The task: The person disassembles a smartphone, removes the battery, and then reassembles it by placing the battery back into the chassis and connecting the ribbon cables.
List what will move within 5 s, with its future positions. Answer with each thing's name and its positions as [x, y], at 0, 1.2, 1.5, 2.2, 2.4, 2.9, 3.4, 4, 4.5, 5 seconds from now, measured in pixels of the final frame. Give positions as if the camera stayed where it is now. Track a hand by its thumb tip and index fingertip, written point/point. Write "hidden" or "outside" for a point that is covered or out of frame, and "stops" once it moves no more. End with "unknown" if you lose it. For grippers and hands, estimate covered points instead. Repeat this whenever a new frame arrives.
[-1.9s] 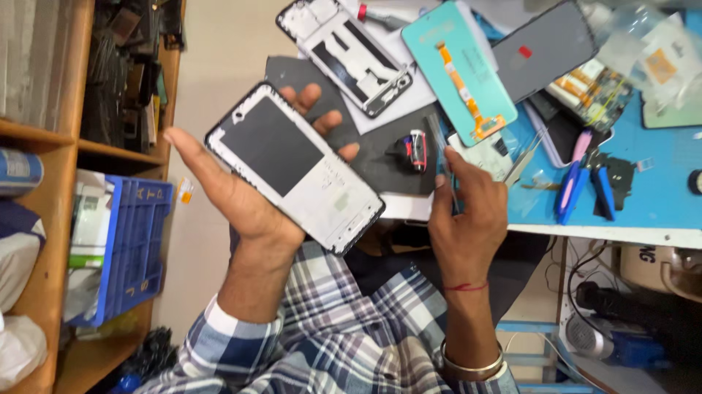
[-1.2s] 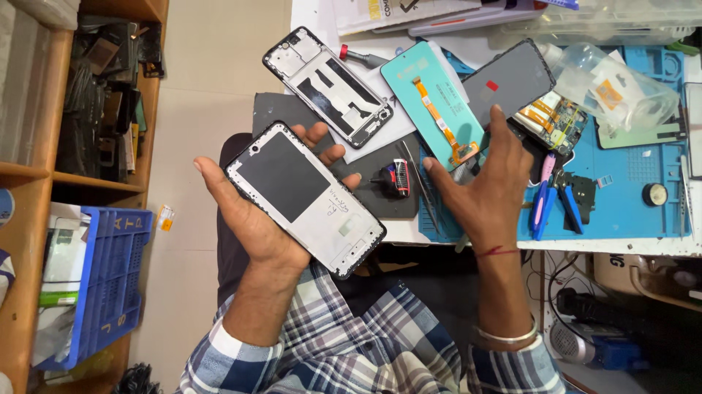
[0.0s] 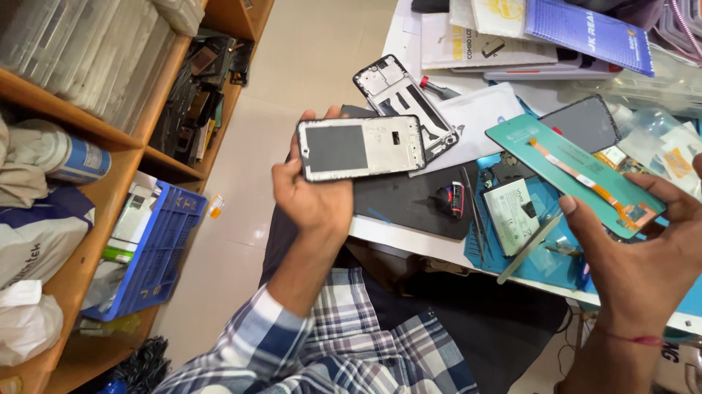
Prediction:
silver phone midframe with black square pad: [361, 148] [402, 183] [402, 183] [402, 183] [402, 183] [403, 182] [395, 180] [381, 169] [334, 154] [368, 157]
teal-backed display panel with orange ribbon cable: [575, 175] [545, 325] [534, 276] [541, 305] [566, 297] [564, 292] [554, 295] stops
left hand: [290, 154]/[310, 110] [495, 365]/[531, 251] [519, 366]/[517, 251] [446, 275]/[440, 216] [395, 208]/[385, 167] [392, 189]/[375, 129] [398, 192]/[393, 146] [380, 161]/[372, 140] [318, 133]/[342, 119] [324, 123]/[382, 101]
right hand: [569, 201]/[632, 190] [530, 360]/[661, 238] [504, 337]/[632, 225] [523, 332]/[571, 249] [545, 325]/[574, 246] [552, 318]/[571, 253] [541, 315]/[565, 253] [541, 309]/[556, 249] [545, 303]/[551, 252] [551, 302]/[550, 249]

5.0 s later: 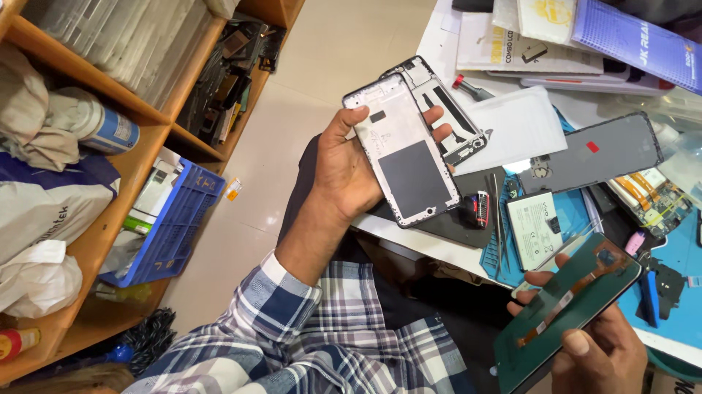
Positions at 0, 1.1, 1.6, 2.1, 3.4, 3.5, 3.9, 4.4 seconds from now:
silver phone midframe with black square pad: [400, 150] [429, 176] [448, 202] [446, 216] [318, 147] [314, 144] [303, 140] [305, 147]
teal-backed display panel with orange ribbon cable: [566, 312] [592, 304] [597, 286] [593, 285] [390, 166] [383, 170] [422, 132] [383, 164]
left hand: [363, 110]/[421, 96] [379, 118]/[458, 123] [401, 130]/[481, 140] [410, 142]/[484, 158] [262, 108]/[329, 91] [259, 108]/[325, 89] [248, 107]/[310, 88] [251, 112]/[318, 98]
right hand: [566, 319]/[570, 267] [587, 313]/[601, 254] [570, 305]/[610, 237] [558, 303]/[608, 236] [384, 174]/[395, 143] [378, 177]/[392, 142] [420, 144]/[445, 110] [389, 179]/[405, 141]

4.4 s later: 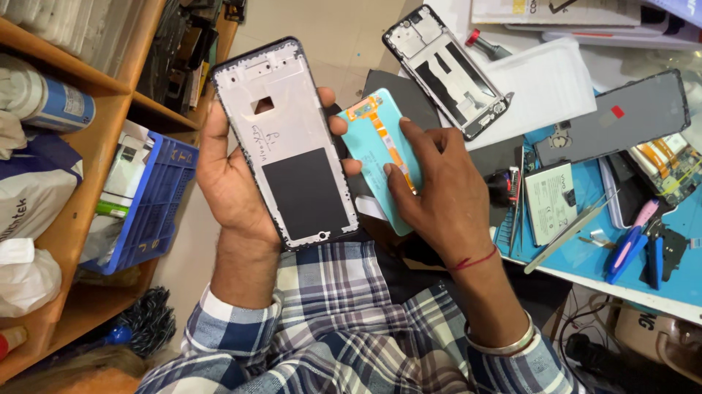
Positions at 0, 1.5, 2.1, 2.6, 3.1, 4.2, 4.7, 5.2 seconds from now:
silver phone midframe with black square pad: [285, 143] [470, 216] stops
teal-backed display panel with orange ribbon cable: [384, 161] [353, 149] stops
red and black glue tube: [505, 186] [501, 239] [484, 203] [481, 202] [479, 201] [478, 204] [479, 206] [477, 211]
left hand: [208, 105]/[294, 79] [400, 144]/[487, 159] [394, 144]/[468, 150] [397, 146]/[469, 152] [398, 143]/[467, 156] [396, 145]/[472, 156] stops
right hand: [390, 169]/[406, 120] [490, 265]/[555, 231] [475, 217]/[516, 193] [471, 212]/[507, 185] [467, 212]/[508, 190] [466, 211]/[508, 192] [465, 213]/[511, 192] [466, 217]/[506, 205]

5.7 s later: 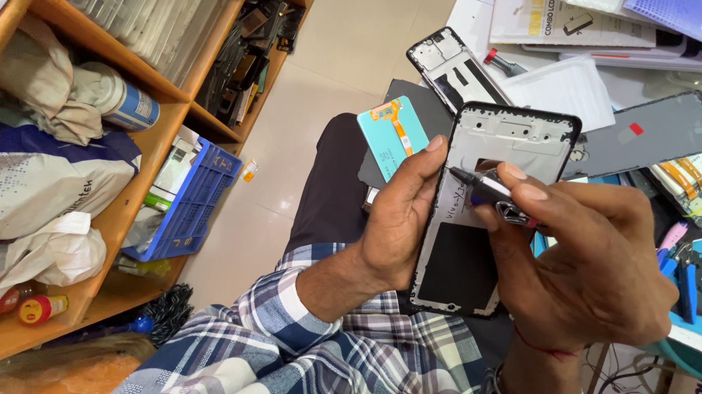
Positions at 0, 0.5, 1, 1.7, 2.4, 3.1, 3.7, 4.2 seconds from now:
silver phone midframe with black square pad: [493, 209] [493, 209] [494, 209] [493, 208] [469, 192] [332, 137] [338, 153] [362, 200]
teal-backed display panel with orange ribbon cable: [394, 138] [394, 138] [394, 138] [394, 138] [394, 138] [394, 138] [405, 165] [455, 179]
red and black glue tube: [501, 198] [502, 198] [504, 197] [503, 199] [606, 242] [514, 184] stops
left hand: [434, 141]/[494, 161] [434, 141]/[497, 160] [434, 142]/[502, 159] [435, 142]/[501, 158] [417, 121]/[504, 143] [271, 95]/[352, 83] [286, 113]/[357, 99] [315, 149]/[384, 141]
right hand: [490, 203]/[528, 186] [494, 204]/[529, 186] [495, 201]/[531, 187] [494, 205]/[534, 184] [587, 245]/[630, 230] [515, 185]/[541, 164] [406, 222]/[447, 160] [444, 234]/[508, 177]

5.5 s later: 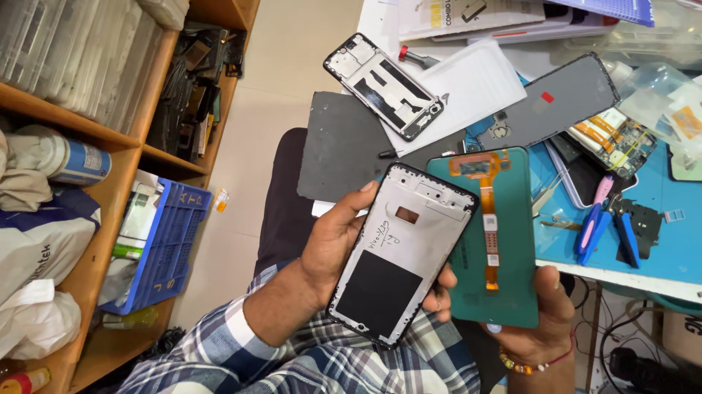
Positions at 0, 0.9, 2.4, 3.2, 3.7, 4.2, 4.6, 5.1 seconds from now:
silver phone midframe with black square pad: [400, 255] [433, 208] [448, 230] [442, 229] [443, 227] [438, 219] [439, 230] [428, 233]
teal-backed display panel with orange ribbon cable: [488, 235] [503, 162] [458, 162] [414, 155] [410, 171] [420, 216] [436, 223] [418, 231]
left hand: [368, 183]/[450, 224] [395, 168]/[466, 155] [427, 237]/[456, 157] [425, 240]/[452, 158] [428, 237]/[449, 156] [426, 242]/[449, 156] [428, 268]/[436, 164] [412, 269]/[432, 169]
right hand: [559, 266]/[467, 237] [535, 249]/[614, 170] [495, 265]/[519, 161] [459, 253]/[477, 154] [456, 257]/[475, 158] [458, 298]/[483, 196] [461, 302]/[488, 201] [453, 311]/[474, 223]

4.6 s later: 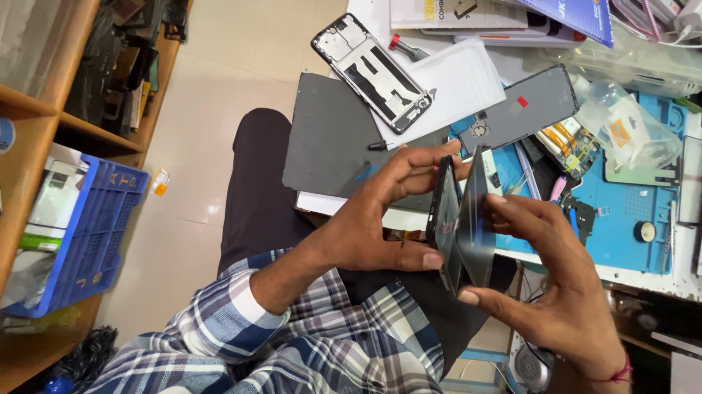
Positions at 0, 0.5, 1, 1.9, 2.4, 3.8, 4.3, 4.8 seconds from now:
silver phone midframe with black square pad: [444, 224] [437, 229] [441, 238] [443, 240] [441, 240] [438, 239] [436, 244] [432, 246]
teal-backed display panel with orange ribbon cable: [476, 222] [458, 236] [449, 237] [447, 236] [445, 237] [442, 236] [441, 241] [436, 243]
left hand: [435, 264]/[440, 156] [423, 266]/[440, 161] [414, 265]/[439, 162] [410, 266]/[441, 159] [407, 266]/[440, 163] [407, 266]/[430, 197] [407, 272]/[419, 210] [398, 273]/[410, 213]
right hand: [460, 297]/[492, 197] [451, 305]/[476, 218] [444, 311]/[467, 221] [446, 315]/[461, 223] [447, 315]/[461, 225] [442, 314]/[449, 225] [439, 318]/[443, 230] [439, 321]/[444, 231]

